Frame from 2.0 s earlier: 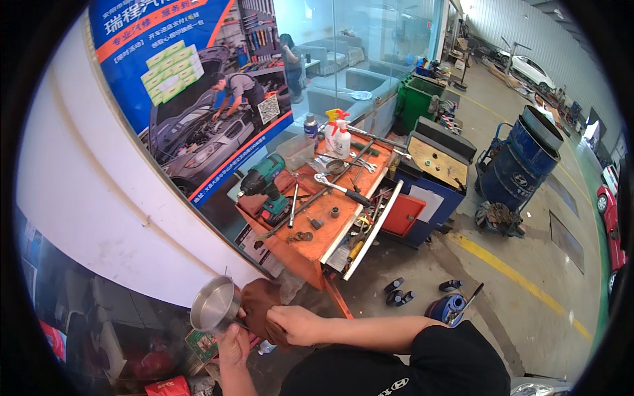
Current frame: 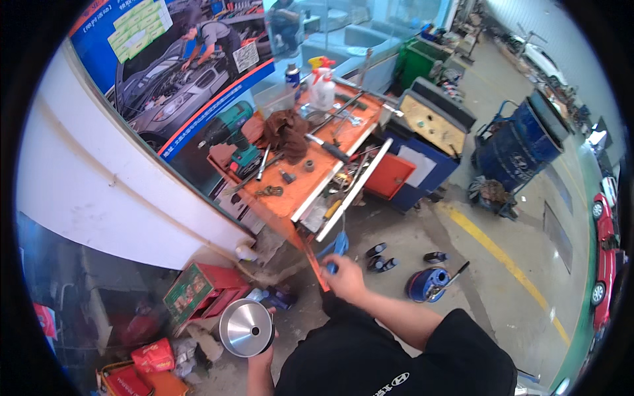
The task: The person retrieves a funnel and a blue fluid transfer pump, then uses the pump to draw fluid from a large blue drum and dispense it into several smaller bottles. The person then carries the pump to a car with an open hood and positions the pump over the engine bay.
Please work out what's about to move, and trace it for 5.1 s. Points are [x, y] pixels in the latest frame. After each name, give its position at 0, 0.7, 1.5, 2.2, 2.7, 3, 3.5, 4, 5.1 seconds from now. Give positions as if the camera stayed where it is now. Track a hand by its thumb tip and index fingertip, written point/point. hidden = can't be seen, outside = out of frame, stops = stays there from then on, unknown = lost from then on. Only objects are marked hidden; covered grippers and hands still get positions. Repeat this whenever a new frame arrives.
steel funnel: [247, 329] hidden hidden outside outside outside outside outside outside
blue air blow gun: [336, 252] hidden hidden [264, 377] outside outside outside [252, 372] [270, 376]
air hose with coupler: hidden hidden hidden hidden [250, 379] outside outside [297, 339] [306, 318]
left hand: [271, 325]/[264, 312] [288, 281]/[299, 272] [241, 317]/[244, 306] [241, 388]/[236, 386] outside outside outside outside outside
right hand: [323, 266]/[328, 258] [539, 150]/[566, 114] unknown

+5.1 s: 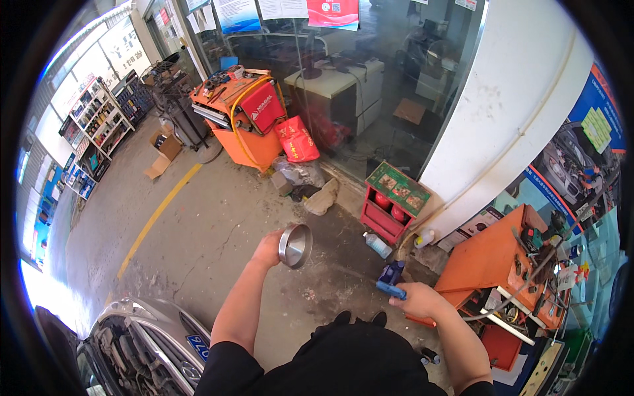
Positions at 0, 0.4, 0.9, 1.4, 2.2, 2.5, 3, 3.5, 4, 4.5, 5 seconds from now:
steel funnel: [295, 246] [295, 245] [291, 250] [299, 245] [290, 241] [298, 250] [294, 245] [286, 251] [288, 258] [308, 247] [301, 219]
blue air blow gun: [391, 290] [394, 279] [388, 287] [382, 283] [401, 297] [400, 297] [396, 303] [391, 296] [385, 298] [409, 283] [422, 300]
air hose with coupler: [474, 318] [471, 318] [473, 310] [462, 305] [487, 330] [482, 332] [482, 334] [474, 327] [466, 330] [485, 328] [491, 340]
left hand: [284, 250]/[289, 236] [281, 250]/[286, 240] [280, 251]/[282, 238] [285, 253]/[286, 245] [286, 252]/[283, 248] [288, 257]/[288, 252] [286, 253]/[285, 249] [274, 255]/[276, 245] [277, 259]/[279, 250] [295, 255]/[295, 249] [310, 236]/[307, 233]
right hand: [388, 299]/[395, 296] [389, 299]/[395, 295] [389, 297]/[395, 294] [380, 299]/[386, 295] [399, 308]/[403, 305] [395, 315]/[397, 314] [394, 314]/[399, 310] [389, 315]/[393, 311] [383, 313]/[385, 309] [406, 302]/[407, 299] [421, 308]/[421, 306]

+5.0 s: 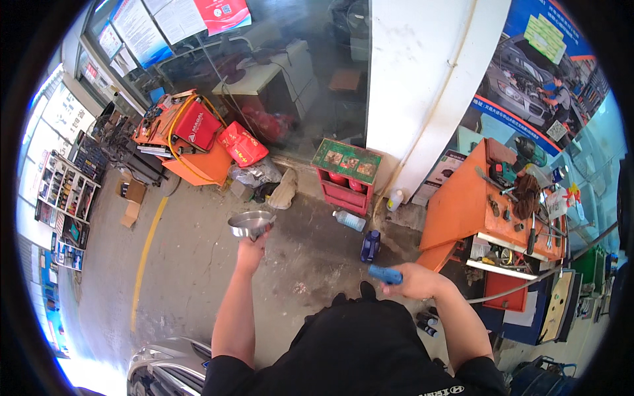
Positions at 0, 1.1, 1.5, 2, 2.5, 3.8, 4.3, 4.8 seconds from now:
steel funnel: [252, 224] [283, 214] [284, 300] [254, 331] [208, 365] outside outside outside
blue air blow gun: [385, 274] [437, 282] [424, 266] hidden hidden hidden hidden hidden
air hose with coupler: [477, 300] [513, 317] [482, 277] hidden hidden hidden hidden hidden
left hand: [265, 238]/[263, 235] [291, 225]/[293, 227] [296, 309]/[296, 311] [262, 339]/[263, 338] [215, 373]/[223, 376] outside outside outside
right hand: [386, 283]/[388, 280] [442, 291]/[448, 281] [433, 273]/[432, 266] [353, 270]/[351, 259] [205, 364]/[209, 363] outside/[187, 395] [159, 371]/[160, 369] [161, 371]/[161, 369]

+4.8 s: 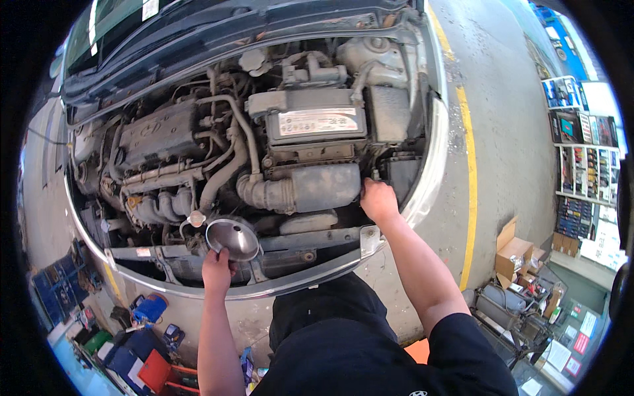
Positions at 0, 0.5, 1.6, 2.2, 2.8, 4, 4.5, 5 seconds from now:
steel funnel: [233, 240] [228, 261] [234, 282] [254, 278] [237, 241] [241, 222] [251, 276] [244, 284]
black air filter cover: [327, 187] [325, 186] [279, 187] [300, 173] [330, 172] stops
left hand: [224, 249]/[227, 254] [221, 266]/[225, 267] [230, 284]/[235, 285] [248, 279]/[253, 279] [232, 252]/[239, 258] [240, 244]/[240, 257] [246, 284]/[251, 291] [240, 298]/[245, 302]
right hand: [365, 187]/[367, 188] [360, 154]/[364, 157] [313, 208]/[271, 164] [332, 195]/[286, 151] [297, 234]/[293, 200] [263, 222]/[273, 223] [272, 276]/[266, 259] [264, 281]/[261, 267]

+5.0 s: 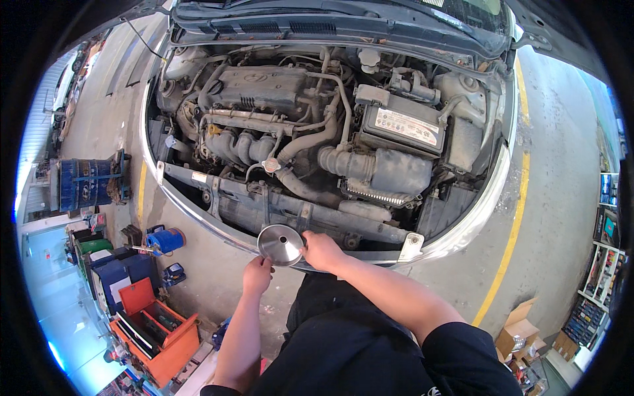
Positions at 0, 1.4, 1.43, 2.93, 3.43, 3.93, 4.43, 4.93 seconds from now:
steel funnel: [280, 245] [309, 230] [311, 227] [135, 361] [128, 360] stops
left hand: [268, 258]/[270, 264] [262, 315]/[262, 313] [260, 317]/[261, 315] [143, 362]/[145, 359] [138, 356]/[141, 356] [161, 277]/[164, 277] [173, 255]/[172, 254] [161, 233]/[158, 229]
right hand: [301, 250]/[302, 237] [332, 232]/[345, 231] [337, 226]/[348, 227] [173, 237]/[176, 232] [138, 283]/[141, 278] [133, 232]/[134, 226] [162, 231]/[161, 226] [158, 220]/[158, 213]

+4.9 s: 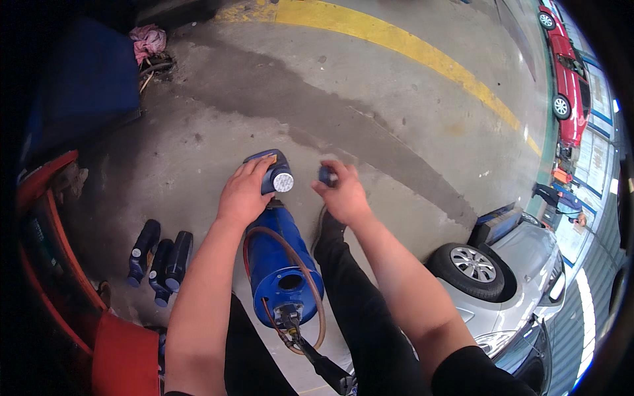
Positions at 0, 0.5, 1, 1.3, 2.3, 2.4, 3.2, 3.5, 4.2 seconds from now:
dark blue oil bottle: [179, 259] [179, 259] [186, 285] outside outside hidden outside outside [242, 152]
blue bottle cap: [327, 175] [305, 184] stops
blue bottle cap: [172, 284] [172, 284] [182, 386] outside outside outside outside outside hidden
left hand: [269, 196]/[267, 157] [190, 292]/[157, 281] [195, 305]/[175, 288] outside outside unknown
right hand: [315, 184]/[328, 164] [334, 227]/[338, 215] [299, 372]/[296, 359] outside outside outside outside outside [261, 160]/[248, 137]

